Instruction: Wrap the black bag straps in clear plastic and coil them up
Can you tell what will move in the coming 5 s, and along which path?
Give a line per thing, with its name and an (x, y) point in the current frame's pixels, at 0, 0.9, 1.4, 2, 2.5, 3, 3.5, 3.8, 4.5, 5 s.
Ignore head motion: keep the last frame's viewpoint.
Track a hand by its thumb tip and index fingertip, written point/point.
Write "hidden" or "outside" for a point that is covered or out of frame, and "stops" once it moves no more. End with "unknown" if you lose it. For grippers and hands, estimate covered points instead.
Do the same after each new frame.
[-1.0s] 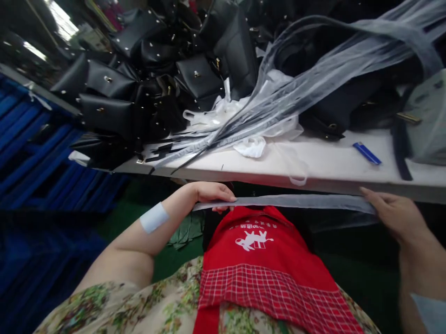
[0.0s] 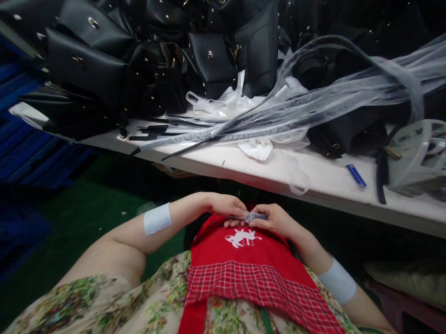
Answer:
black strap in clear plastic sleeve: (252, 217) (270, 191) (284, 192) (272, 194) (297, 200) (281, 195) (285, 192) (275, 186) (281, 183) (286, 181)
left hand: (255, 217)/(243, 225) (270, 169)/(274, 173) (286, 179)/(275, 200) (280, 150)/(289, 165) (300, 194)/(291, 221) (281, 174)/(284, 175) (290, 167)/(300, 194) (283, 173)/(281, 178) (281, 153)/(295, 182) (290, 191)/(278, 190)
right hand: (249, 222)/(251, 222) (257, 201)/(248, 210) (285, 197)/(279, 183) (253, 222)/(246, 225) (314, 191)/(316, 176) (277, 221)/(266, 220) (276, 208)/(270, 205) (266, 226)/(257, 226) (274, 208)/(267, 211) (301, 199)/(293, 202)

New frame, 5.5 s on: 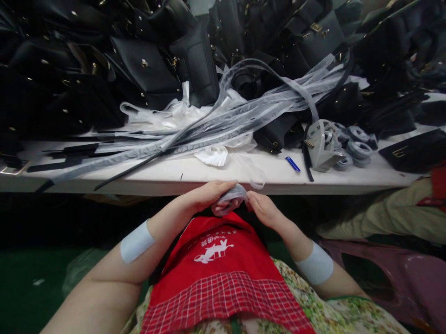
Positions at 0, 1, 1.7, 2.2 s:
black strap in clear plastic sleeve: (232, 198) (239, 228) (234, 224) (233, 229)
left hand: (239, 180)/(237, 204) (242, 213)/(245, 209) (236, 211)/(235, 222) (239, 215)/(239, 222)
right hand: (245, 193)/(243, 205) (237, 235)/(236, 228) (230, 234)/(231, 230) (231, 238)/(230, 231)

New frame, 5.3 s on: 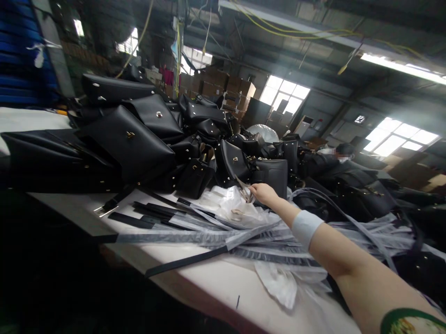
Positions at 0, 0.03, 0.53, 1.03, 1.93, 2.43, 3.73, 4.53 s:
small white paper strip: (245, 189) (243, 189) (262, 193) (265, 206) outside outside outside outside
right hand: (250, 188)/(251, 192) (250, 188)/(251, 192) (271, 199)/(268, 204) (267, 204)/(269, 209) outside outside outside outside

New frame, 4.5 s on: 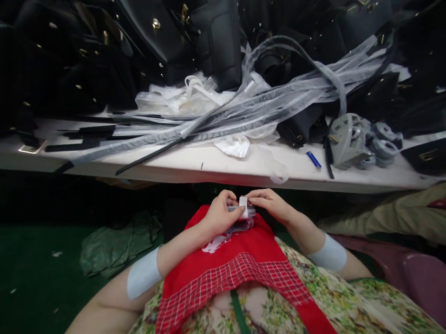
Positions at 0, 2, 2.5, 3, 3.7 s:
black strap in clear plastic sleeve: (242, 216) (263, 202) (264, 202) (265, 203) (251, 194)
small white paper strip: (243, 205) (261, 205) (263, 203) (266, 202) (252, 196)
left hand: (245, 207)/(238, 203) (266, 201)/(259, 206) unknown
right hand: (246, 202)/(242, 203) (376, 147)/(368, 149) (373, 144)/(367, 148) (363, 156)/(361, 166) (259, 200)/(258, 204)

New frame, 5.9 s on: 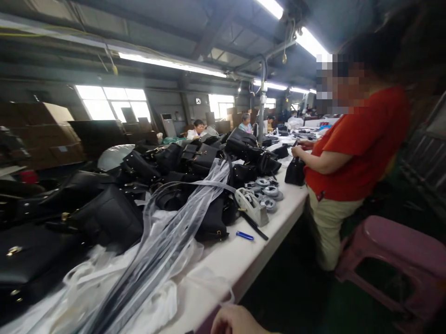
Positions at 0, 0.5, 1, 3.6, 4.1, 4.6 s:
black strap in clear plastic sleeve: (147, 218) (147, 218) (147, 218) (215, 283) (260, 265) outside
right hand: outside (254, 213)/(252, 210) (227, 280)/(228, 280) (224, 224)/(225, 224) (297, 225)/(293, 219) (325, 265)/(327, 267)

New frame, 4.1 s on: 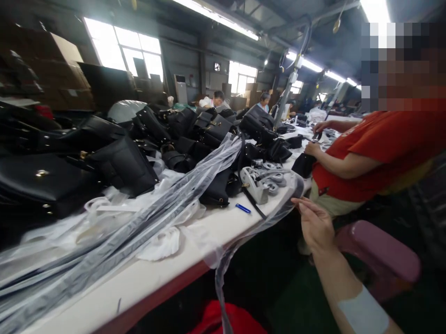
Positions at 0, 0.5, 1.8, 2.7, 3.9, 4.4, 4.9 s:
black strap in clear plastic sleeve: (254, 232) (256, 291) outside (209, 293) (215, 288) (202, 292) (219, 274)
right hand: (300, 206)/(298, 200) (310, 246)/(312, 248) outside (226, 280)/(217, 281) (223, 278)/(236, 303) (209, 328)/outside (229, 266)/(223, 253)

